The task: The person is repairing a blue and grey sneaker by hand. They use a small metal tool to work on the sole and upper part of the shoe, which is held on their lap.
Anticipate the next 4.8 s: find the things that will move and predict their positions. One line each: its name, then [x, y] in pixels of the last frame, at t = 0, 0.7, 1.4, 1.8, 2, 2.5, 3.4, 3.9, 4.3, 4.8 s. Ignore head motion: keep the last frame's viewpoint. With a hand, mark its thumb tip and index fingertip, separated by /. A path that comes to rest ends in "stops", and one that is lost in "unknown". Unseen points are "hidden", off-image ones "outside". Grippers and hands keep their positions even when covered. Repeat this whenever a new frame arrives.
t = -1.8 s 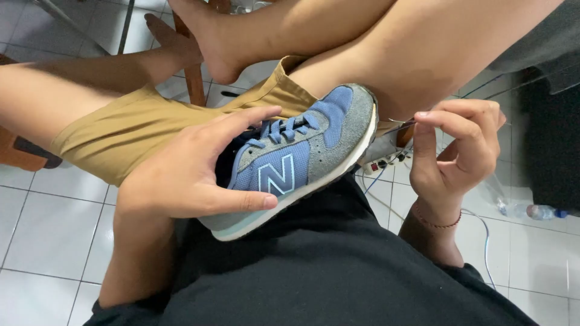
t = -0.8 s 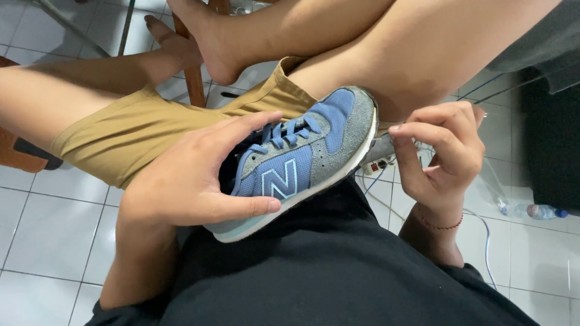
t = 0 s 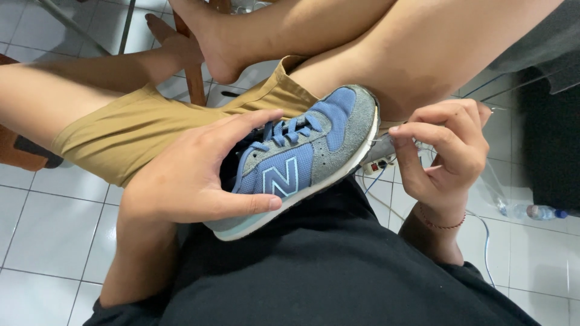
thin double-ended metal pick: [432, 126] [417, 138] [434, 134] [431, 136] [423, 141] [425, 139] [436, 130] [444, 125] [430, 131] [426, 135]
right hand: [396, 124]/[395, 133] [381, 139]/[377, 149] [391, 133]/[378, 150] [386, 137]/[374, 152] [378, 148]/[366, 160] [381, 143]/[366, 155] [393, 137]/[388, 146] [404, 132]/[397, 137] [388, 136]/[380, 145] [383, 141]/[375, 152]

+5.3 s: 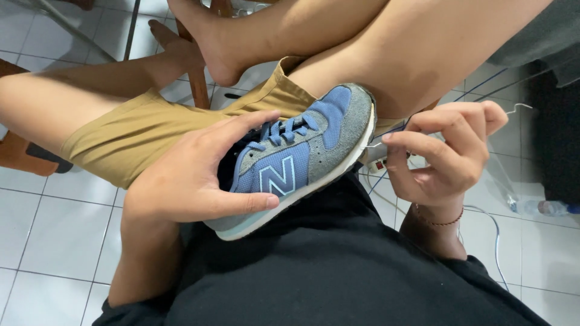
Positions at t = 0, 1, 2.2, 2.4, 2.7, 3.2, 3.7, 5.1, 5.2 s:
blue and grey sneaker: [291, 163] [320, 119] [319, 117] [320, 115] [314, 111] [289, 95] [245, 163] [245, 153] [246, 154]
thin double-ended metal pick: [449, 127] [410, 138] [394, 136] [395, 134] [394, 136] [431, 127] [395, 144] [388, 154] [387, 157]
left hand: [275, 201]/[278, 114] [298, 179]/[284, 89] [334, 150]/[292, 127] [340, 161]/[302, 134] [376, 136]/[358, 61] [356, 151]/[386, 28] [285, 250]/[349, 175] [323, 235]/[338, 175] [323, 234]/[337, 176]
right hand: [400, 130]/[386, 136] [372, 130]/[421, 93] [368, 128]/[406, 82] [369, 127]/[408, 80] [374, 132]/[409, 80] [398, 142]/[412, 97] [371, 153]/[381, 145] [362, 173]/[352, 184] [359, 176]/[350, 187]

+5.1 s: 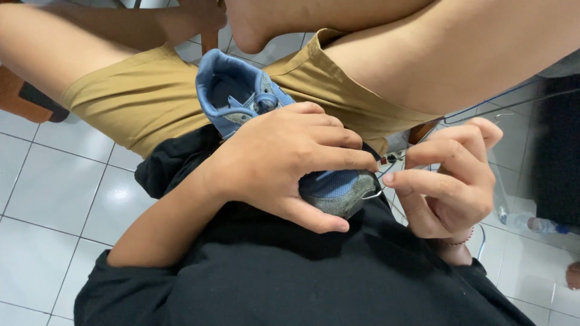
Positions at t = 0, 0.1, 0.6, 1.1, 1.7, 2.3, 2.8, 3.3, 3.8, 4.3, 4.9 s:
right hand: [400, 170]/[387, 180] [396, 172]/[384, 182] [381, 192]/[376, 181] [384, 191]/[380, 178] [381, 190]/[379, 178] [384, 184]/[383, 177] [384, 187]/[380, 179] [389, 178]/[389, 169] stops

